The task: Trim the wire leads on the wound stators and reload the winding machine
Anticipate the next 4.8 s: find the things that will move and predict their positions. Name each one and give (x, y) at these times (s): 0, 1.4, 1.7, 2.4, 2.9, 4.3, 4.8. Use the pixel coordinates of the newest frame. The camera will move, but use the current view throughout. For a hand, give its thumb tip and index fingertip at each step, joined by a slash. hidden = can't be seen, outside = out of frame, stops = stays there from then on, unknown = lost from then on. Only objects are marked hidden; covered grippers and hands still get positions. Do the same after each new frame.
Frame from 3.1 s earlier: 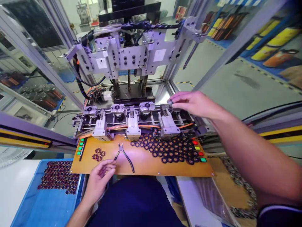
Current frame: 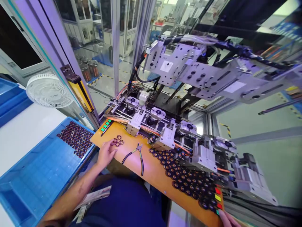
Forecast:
red-wire wound stator: (115, 143) (121, 145) (115, 159) (97, 200) outside outside outside
left hand: (116, 149)/(115, 140) (122, 149)/(121, 147) (120, 151)/(118, 148) (100, 207)/(98, 195) outside/(96, 224) outside outside

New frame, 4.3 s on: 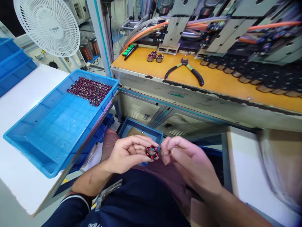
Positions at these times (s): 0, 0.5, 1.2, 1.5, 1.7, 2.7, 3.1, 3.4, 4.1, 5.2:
red-wire wound stator: (151, 151) (155, 158) (155, 158) (158, 163) (153, 159) (154, 160) (153, 159) (154, 160) (147, 158) (151, 152)
left hand: (151, 163)/(151, 147) (156, 171)/(158, 154) (156, 170)/(156, 153) (158, 174)/(158, 156) (152, 170)/(154, 152) (154, 171)/(156, 154) (154, 174)/(158, 152) (156, 177)/(159, 153) (148, 172)/(152, 153) (153, 168)/(155, 142)
right hand: (167, 149)/(167, 155) (160, 150)/(168, 162) (166, 155)/(170, 156) (149, 157)/(157, 157) (151, 145)/(159, 150) (159, 153)/(163, 164) (160, 157)/(165, 168) (160, 157)/(164, 169) (166, 158)/(157, 155) (159, 153)/(158, 156)

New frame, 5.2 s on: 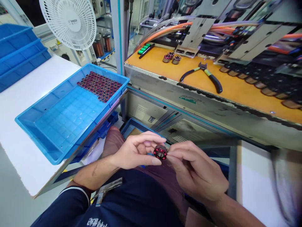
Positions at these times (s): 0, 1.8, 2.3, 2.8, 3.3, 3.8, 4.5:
red-wire wound stator: (160, 153) (151, 156) (159, 150) (158, 158) (155, 143) (157, 139) (167, 140)
left hand: (161, 169)/(166, 143) (139, 159)/(143, 147) (152, 161)/(160, 147) (147, 152)/(157, 154) (157, 157)/(148, 144) (158, 151)/(157, 138) (149, 137)/(149, 128)

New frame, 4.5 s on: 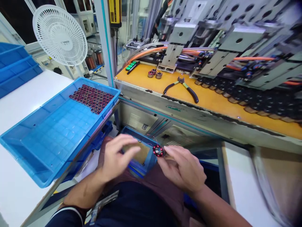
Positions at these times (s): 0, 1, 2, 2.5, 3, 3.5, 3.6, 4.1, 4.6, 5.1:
red-wire wound stator: (158, 151) (152, 153) (145, 144) (139, 144) (131, 144) (135, 144) (138, 143) (140, 147) (141, 147) (140, 150)
black and green wire cutters: (181, 86) (181, 86) (181, 86) (180, 85) (184, 93) (164, 173) (161, 172) (155, 168) (156, 170) (161, 171)
left hand: (142, 149)/(141, 140) (155, 161)/(158, 152) (144, 150)/(148, 142) (141, 150)/(144, 145) (133, 151)/(135, 144) (136, 152)/(140, 145) (138, 152)/(143, 146) (140, 155)/(144, 148) (140, 156)/(145, 149) (142, 160)/(141, 156)
right hand: (158, 150)/(160, 149) (170, 155)/(170, 162) (165, 88)/(178, 79) (171, 86)/(185, 85) (182, 105)/(187, 92) (158, 182)/(156, 163) (157, 188)/(154, 166) (158, 186)/(150, 161) (158, 187)/(149, 162) (163, 187)/(153, 163)

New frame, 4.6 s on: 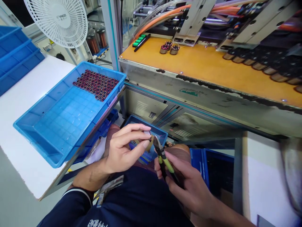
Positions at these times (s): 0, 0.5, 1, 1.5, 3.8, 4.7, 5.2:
red-wire wound stator: (147, 135) (146, 138) (145, 139) (146, 138) (89, 99) hidden hidden
black and green wire cutters: (163, 159) (169, 160) (164, 161) (165, 159) (193, 60) (214, 46) (214, 46)
left hand: (145, 144)/(152, 137) (148, 148)/(147, 144) (147, 149)/(143, 136) (146, 150)/(141, 133) (94, 98)/(92, 95) unknown
right hand: (165, 175)/(156, 151) (169, 176)/(161, 151) (173, 183)/(161, 154) (170, 181)/(159, 152) (190, 66)/(200, 65) unknown

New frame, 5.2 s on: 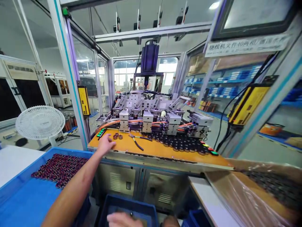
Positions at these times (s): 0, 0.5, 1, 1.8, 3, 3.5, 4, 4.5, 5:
red-wire wound stator: (115, 137) (103, 140) (117, 226) (127, 222) outside outside outside outside outside
left hand: (116, 137)/(113, 135) (107, 141)/(102, 134) outside/(113, 204) outside/(120, 204) outside/(133, 221) outside/(135, 225) outside outside outside

